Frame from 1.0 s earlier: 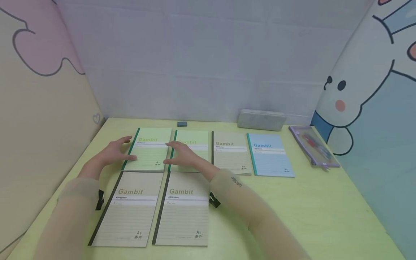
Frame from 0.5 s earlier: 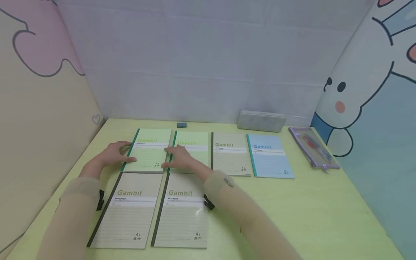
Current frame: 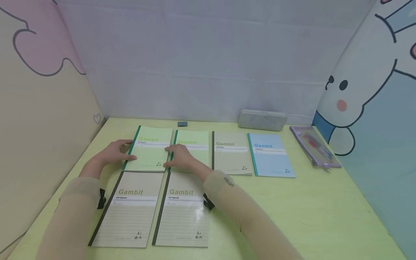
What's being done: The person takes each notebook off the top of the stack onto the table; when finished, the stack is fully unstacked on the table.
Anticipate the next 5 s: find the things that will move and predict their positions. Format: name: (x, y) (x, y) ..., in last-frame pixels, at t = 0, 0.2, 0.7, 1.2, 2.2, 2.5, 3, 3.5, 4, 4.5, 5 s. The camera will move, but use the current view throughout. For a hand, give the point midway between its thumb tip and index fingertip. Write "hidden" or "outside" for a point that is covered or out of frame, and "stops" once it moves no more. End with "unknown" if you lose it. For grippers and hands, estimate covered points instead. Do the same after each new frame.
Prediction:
green Gambit notebook: (150, 148) (150, 147) (156, 137) (169, 128) (212, 140) (225, 157) (238, 190) (240, 209) (239, 210) (237, 214) (237, 214)
left hand: (133, 148) (133, 146) (136, 136) (148, 127) (189, 137) (203, 152) (218, 181) (221, 200) (221, 199) (208, 176) (171, 152)
right hand: (163, 156) (164, 154) (171, 140) (185, 128) (231, 139) (243, 156) (253, 185) (253, 204) (252, 203) (240, 178) (211, 152)

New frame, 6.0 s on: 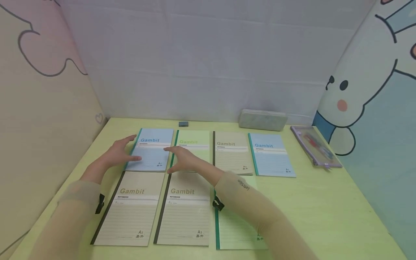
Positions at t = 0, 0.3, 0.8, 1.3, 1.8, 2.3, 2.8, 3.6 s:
blue Gambit notebook: (150, 149) (150, 149) (150, 149) (150, 146) (156, 140) (159, 126) (173, 112) (235, 117)
left hand: (137, 147) (136, 150) (137, 151) (133, 145) (137, 135) (142, 122) (154, 110) (209, 115)
right hand: (164, 160) (163, 159) (163, 158) (163, 152) (159, 145) (166, 132) (189, 116) (252, 111)

